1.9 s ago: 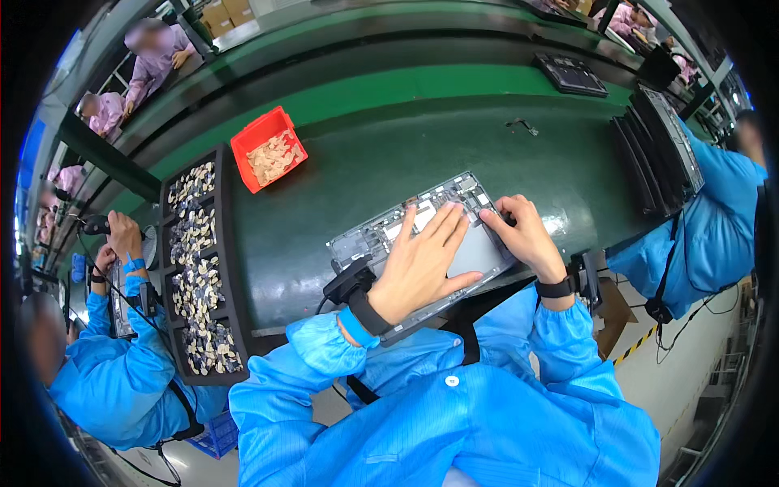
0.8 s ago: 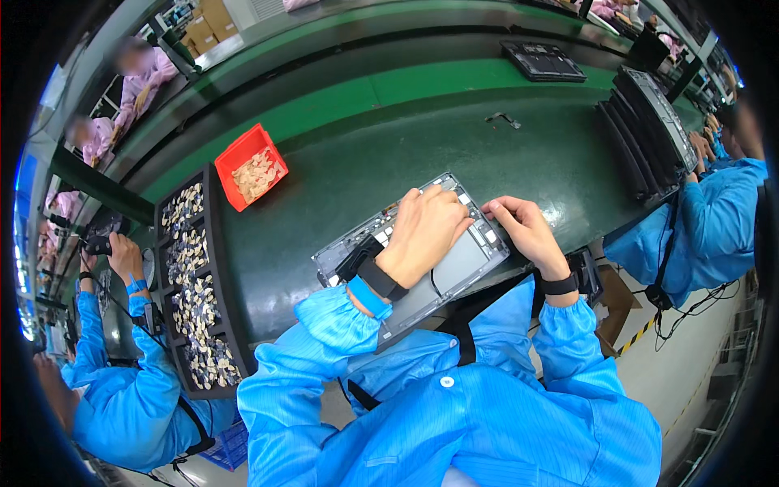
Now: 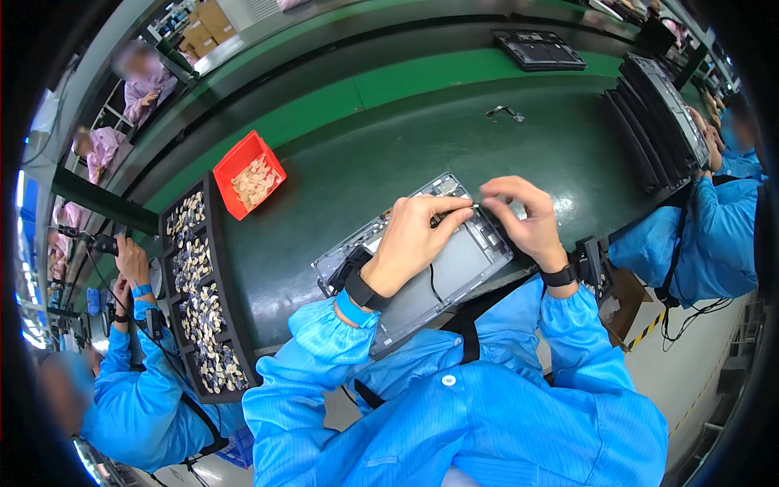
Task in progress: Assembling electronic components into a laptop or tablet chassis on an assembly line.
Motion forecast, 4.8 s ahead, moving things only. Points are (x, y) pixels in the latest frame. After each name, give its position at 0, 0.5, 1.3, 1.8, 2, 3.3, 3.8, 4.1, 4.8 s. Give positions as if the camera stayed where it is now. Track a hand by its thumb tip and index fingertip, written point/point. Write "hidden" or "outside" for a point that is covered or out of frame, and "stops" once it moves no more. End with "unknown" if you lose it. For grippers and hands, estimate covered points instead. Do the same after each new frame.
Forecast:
open laptop chassis: (414, 259) (421, 254) (423, 252) (423, 251) (424, 251) (414, 248) (409, 261) (385, 265) (310, 81)
open laptop chassis: (538, 50) (538, 50) (538, 50) (538, 50) (538, 50) (538, 50) (538, 50) (538, 50) (485, 50)
left hand: (470, 218)/(468, 201) (470, 233)/(470, 221) (472, 228)/(469, 220) (472, 231)/(470, 223) (474, 229)/(471, 222) (484, 300)/(463, 213) (495, 286)/(478, 217) (484, 290)/(472, 229) (426, 315)/(398, 274)
right hand: (490, 201)/(487, 192) (509, 193)/(505, 188) (509, 194)/(505, 189) (508, 196)/(504, 190) (509, 195)/(504, 190) (481, 212)/(483, 211) (498, 206)/(499, 197) (482, 212)/(476, 196) (437, 41)/(448, 46)

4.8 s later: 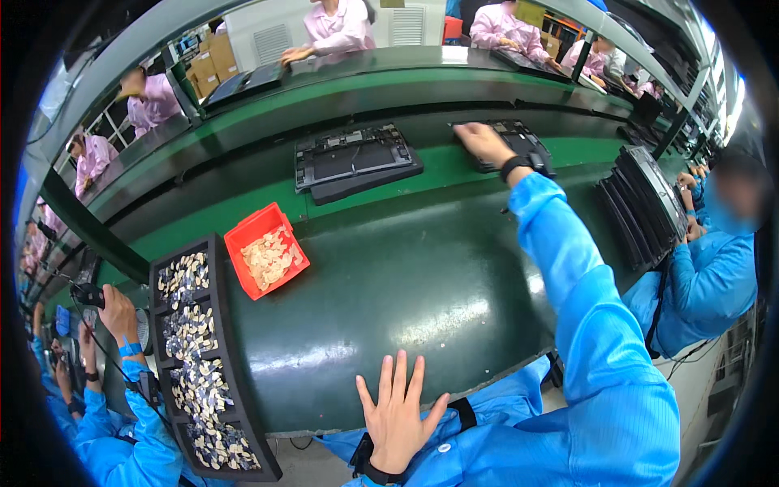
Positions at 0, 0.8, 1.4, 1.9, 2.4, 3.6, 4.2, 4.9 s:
open laptop chassis: (503, 145) (471, 233) (468, 347) (458, 352) (461, 355) (460, 356) (461, 353) (468, 348)
small black flex cable: hidden hidden (503, 202) (527, 299) (507, 309) (499, 314) (508, 310) (521, 316)
left hand: (443, 397)/(417, 360) (414, 381)/(377, 345) (435, 394)/(384, 353) (471, 317)/(493, 305) (467, 320)/(483, 306) (465, 321)/(484, 310) (463, 319)/(484, 304) (516, 330)/(514, 311)
right hand: (455, 129)/(462, 133) (543, 224)/(531, 224) (507, 200)/(504, 195) (525, 303)/(522, 294) (504, 303)/(503, 307) (498, 306)/(499, 312) (518, 298)/(519, 304) (527, 305)/(520, 298)

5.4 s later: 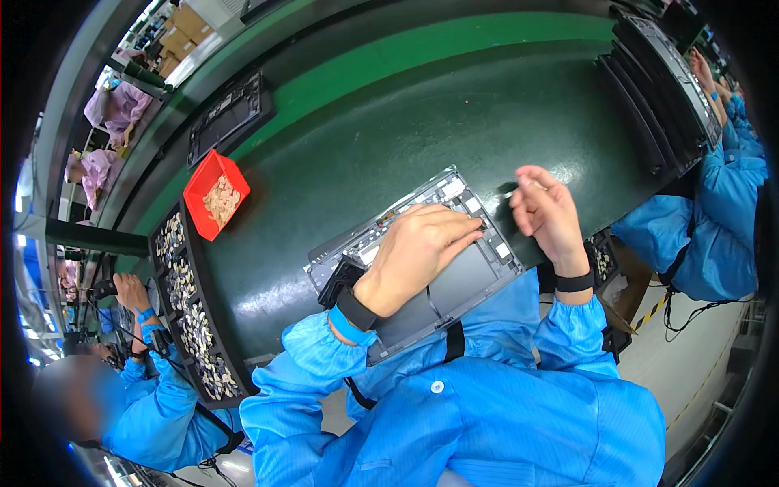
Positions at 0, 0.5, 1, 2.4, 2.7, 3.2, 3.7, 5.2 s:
open laptop chassis: (417, 264) (418, 262) (416, 264) (422, 36) (321, 77) stops
black strap-on camera with cable: hidden hidden hidden hidden hidden hidden (399, 302) (243, 437)
left hand: (476, 239)/(476, 225) (476, 240)/(478, 226) (480, 243)/(480, 230) (410, 272)/(403, 224) (342, 222)/(351, 214) (338, 180)/(338, 161) (439, 438)/(430, 393) (257, 451)/(242, 425)
right hand: (516, 185)/(506, 181) (535, 174)/(523, 169) (528, 178)/(516, 172) (475, 16)/(478, 28) (376, 146)/(367, 126) (349, 340)/(351, 328) (392, 240)/(419, 281) (381, 416)/(374, 411)

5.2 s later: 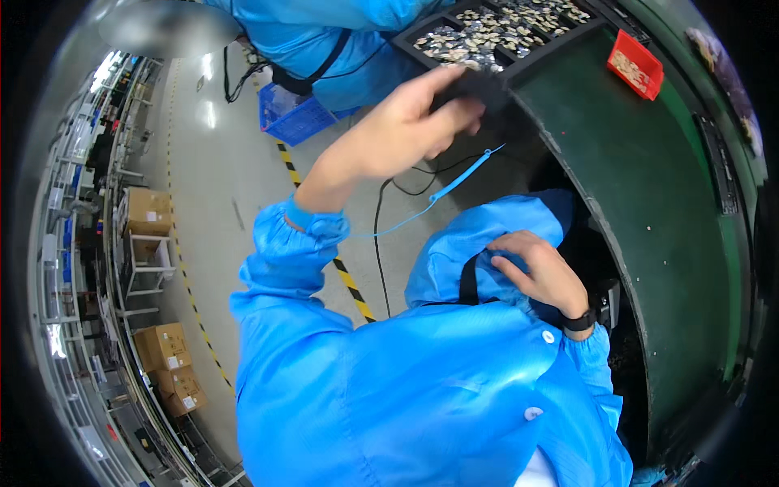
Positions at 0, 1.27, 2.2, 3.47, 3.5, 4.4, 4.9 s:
open laptop chassis: (717, 164) (706, 150) (673, 188) (692, 166) stops
left hand: (469, 116)/(487, 94) (590, 178)/(599, 175) (506, 43)/(509, 33) unknown
right hand: (503, 262)/(498, 252) (713, 193)/(716, 212) (708, 250)/(707, 238) (517, 195)/(516, 187) (519, 198)/(518, 192) (530, 230)/(537, 229) (516, 235)/(525, 233)

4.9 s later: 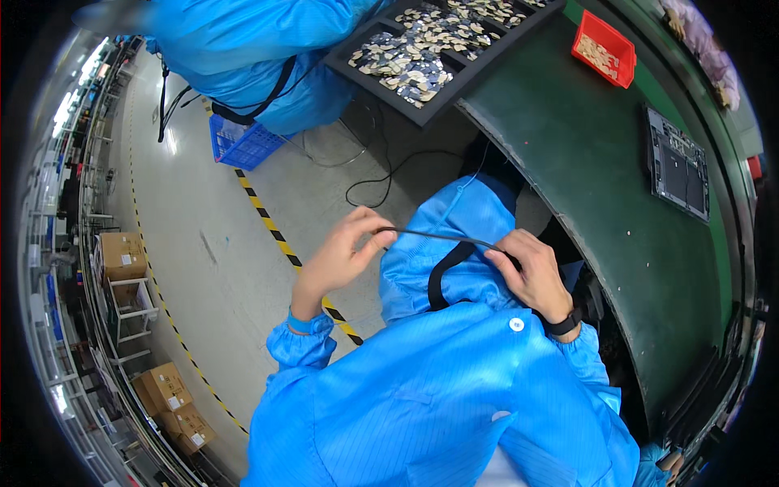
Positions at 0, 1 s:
left hand: (394, 244)/(396, 235) (352, 198)/(356, 194)
right hand: (487, 258)/(498, 253) (419, 207)/(430, 193)

